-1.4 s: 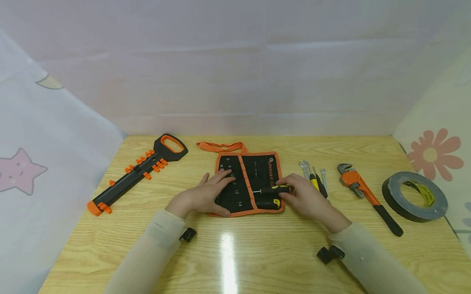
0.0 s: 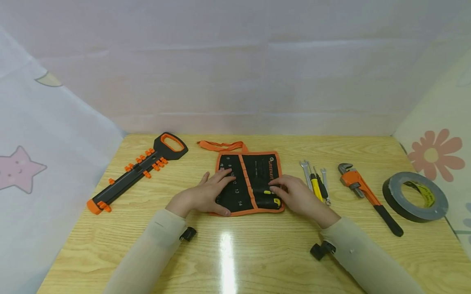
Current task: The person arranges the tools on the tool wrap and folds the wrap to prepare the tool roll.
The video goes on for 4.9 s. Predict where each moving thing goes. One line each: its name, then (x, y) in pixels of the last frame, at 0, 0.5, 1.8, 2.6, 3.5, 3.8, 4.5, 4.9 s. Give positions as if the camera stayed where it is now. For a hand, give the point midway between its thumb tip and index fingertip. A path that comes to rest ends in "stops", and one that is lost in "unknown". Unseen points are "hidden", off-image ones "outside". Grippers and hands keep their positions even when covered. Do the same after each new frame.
right hand: (264, 188) (264, 189) (260, 188) (260, 188) (254, 189) (255, 188) (260, 188) (280, 185)

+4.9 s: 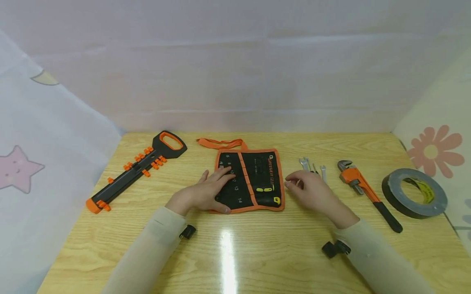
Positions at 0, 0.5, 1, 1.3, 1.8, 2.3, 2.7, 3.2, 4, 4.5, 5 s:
larger silver combination wrench: (305, 167) (305, 167) (309, 179) (308, 180) (306, 179) (304, 177) (304, 177) (301, 172) (289, 173) (281, 175) (275, 177)
right hand: (280, 183) (299, 183) (302, 184) (300, 185) (300, 185) (298, 185) (298, 184) (299, 178) (291, 174) (281, 175) (275, 180)

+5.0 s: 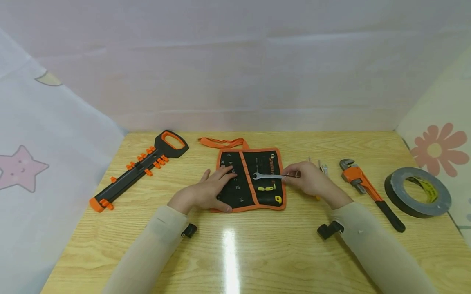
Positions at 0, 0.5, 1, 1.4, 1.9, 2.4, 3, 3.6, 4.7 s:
larger silver combination wrench: (275, 176) (270, 178) (266, 178) (264, 178) (260, 178) (264, 178) (267, 178) (267, 178) (260, 177)
right hand: (276, 179) (271, 179) (268, 179) (266, 179) (260, 179) (266, 177) (277, 180) (276, 179) (261, 178)

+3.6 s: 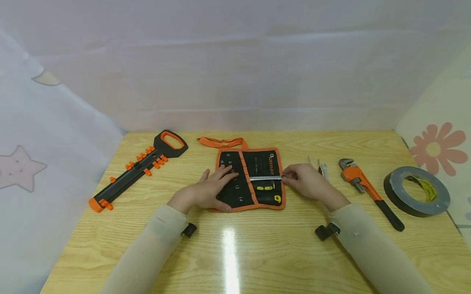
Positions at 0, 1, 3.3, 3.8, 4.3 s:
right hand: (276, 178) (261, 177) (309, 188) stops

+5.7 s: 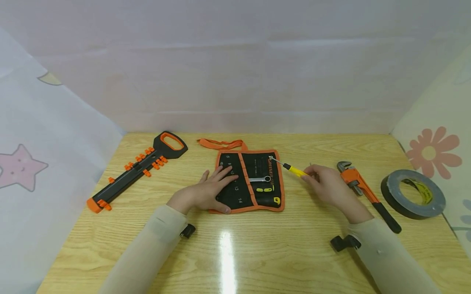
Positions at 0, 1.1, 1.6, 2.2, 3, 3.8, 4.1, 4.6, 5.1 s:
yellow-handled screwdriver: (295, 171) (280, 171) (275, 172) (270, 171) (263, 170) (259, 170) (258, 170) (256, 170) (254, 170)
right hand: (296, 175) (282, 175) (277, 176) (273, 171) (266, 169) (262, 170) (261, 170) (259, 169) (255, 169)

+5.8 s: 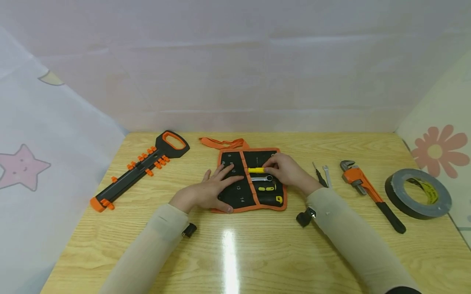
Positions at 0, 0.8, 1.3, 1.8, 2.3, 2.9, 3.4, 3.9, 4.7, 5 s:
right hand: (257, 170) (260, 169) (274, 172) (291, 176) (306, 181) (318, 184) (319, 186) (317, 187) (316, 181) (313, 179)

